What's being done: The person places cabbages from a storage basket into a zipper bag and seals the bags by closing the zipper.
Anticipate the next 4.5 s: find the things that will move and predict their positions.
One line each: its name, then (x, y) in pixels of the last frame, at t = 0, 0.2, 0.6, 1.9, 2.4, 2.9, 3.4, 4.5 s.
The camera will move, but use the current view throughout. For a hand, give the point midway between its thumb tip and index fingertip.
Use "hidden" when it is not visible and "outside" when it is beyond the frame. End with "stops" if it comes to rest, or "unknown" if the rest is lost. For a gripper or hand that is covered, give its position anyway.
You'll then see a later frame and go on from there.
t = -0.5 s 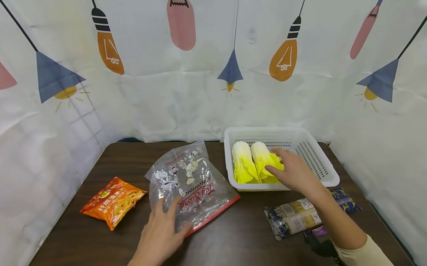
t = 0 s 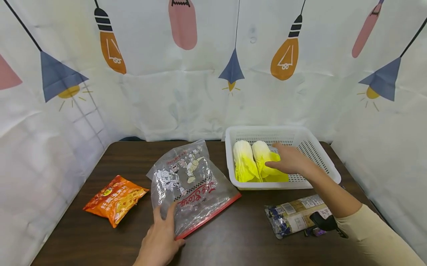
clear printed zipper bag with red seal: (190, 186) (189, 187) (189, 185) (187, 180) (185, 171) (184, 162) (185, 159) (175, 158)
yellow and white napa cabbage: (266, 160) (266, 160) (265, 161) (267, 162) (266, 162) (271, 155) (265, 150) (218, 184)
left hand: (175, 224) (173, 226) (170, 225) (149, 214) (140, 192) (140, 174) (137, 159) (142, 153)
right hand: (264, 155) (261, 156) (258, 159) (261, 158) (260, 158) (266, 151) (262, 144) (219, 181)

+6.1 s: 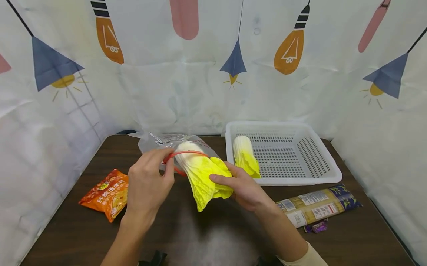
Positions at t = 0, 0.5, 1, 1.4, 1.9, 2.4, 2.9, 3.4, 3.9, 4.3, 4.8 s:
clear printed zipper bag with red seal: (175, 148) (175, 147) (179, 149) (179, 149) (181, 149) (180, 151) (181, 152) (180, 152) (179, 153) stops
left hand: (165, 155) (168, 156) (172, 158) (172, 160) (173, 163) (174, 163) (172, 163) (167, 161) (173, 165) (175, 166) (172, 163)
right hand: (203, 173) (199, 171) (203, 171) (206, 164) (201, 170) (200, 174) (203, 173) (200, 174) (203, 177) stops

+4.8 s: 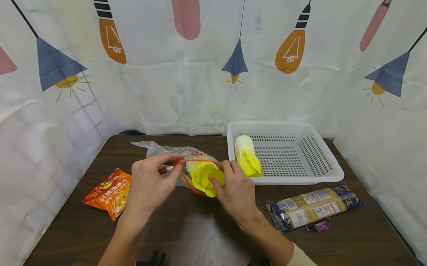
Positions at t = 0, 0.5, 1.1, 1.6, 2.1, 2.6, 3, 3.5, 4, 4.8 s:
yellow and white napa cabbage: (204, 174) (203, 176) (202, 180) (202, 182) (201, 183) (199, 184) stops
right hand: (207, 176) (212, 182) (223, 174) (245, 160) (249, 153) (239, 152) (234, 156) (239, 153) (242, 154) (249, 149)

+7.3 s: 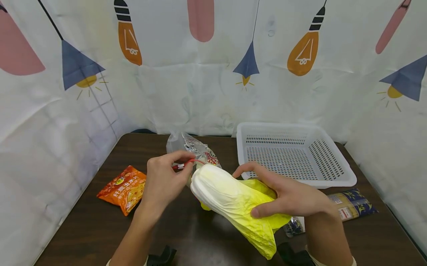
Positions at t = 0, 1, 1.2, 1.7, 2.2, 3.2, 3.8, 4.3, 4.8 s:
clear printed zipper bag with red seal: (194, 152) (197, 153) (197, 153) (191, 150) (188, 150) (180, 148) (178, 150) (178, 151) (172, 151)
yellow and white napa cabbage: (205, 205) (206, 172) (200, 203) (207, 200) hidden hidden hidden hidden hidden
yellow and white napa cabbage: (239, 204) (226, 206) (229, 203) (230, 197) (226, 189) (219, 184) (216, 179) (215, 175) (214, 173)
left hand: (187, 160) (188, 160) (188, 161) (189, 162) (191, 161) (194, 162) (197, 162) (196, 162) (192, 158)
right hand: (237, 196) (219, 197) (222, 192) (224, 189) (220, 184) (216, 178) (214, 174) (205, 177) (216, 171)

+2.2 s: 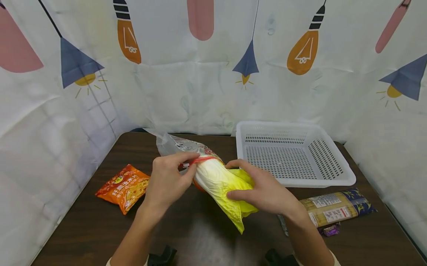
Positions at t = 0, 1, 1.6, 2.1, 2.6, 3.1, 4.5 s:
clear printed zipper bag with red seal: (187, 149) (179, 147) (177, 148) (177, 150) (171, 150) (167, 151) (175, 149)
yellow and white napa cabbage: (225, 188) (218, 182) (215, 178) (214, 174) (213, 172) (211, 169) (209, 171)
right hand: (219, 183) (216, 177) (214, 173) (204, 176) (215, 170) (216, 168) (203, 172)

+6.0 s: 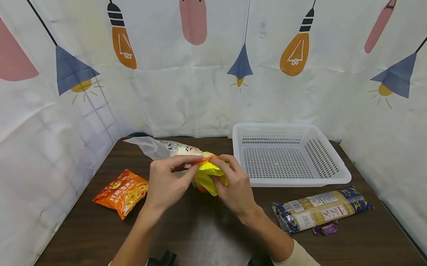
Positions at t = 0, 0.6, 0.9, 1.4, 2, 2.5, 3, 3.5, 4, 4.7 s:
clear printed zipper bag with red seal: (174, 151) (176, 156) (179, 166) (178, 169) (184, 168) (193, 169) (194, 169) (196, 170) (199, 174) (199, 174)
yellow and white napa cabbage: (208, 172) (208, 173) (206, 173) (202, 174) (198, 167) (197, 158) (190, 159) (189, 161) (193, 163) (184, 164)
left hand: (193, 163) (185, 155) (177, 152) (170, 150) (161, 146) (163, 147) (154, 146) (154, 146) (157, 148) (148, 145)
right hand: (202, 170) (204, 174) (210, 173) (208, 177) (210, 170) (222, 164) (225, 159) (226, 159) (233, 152) (238, 149)

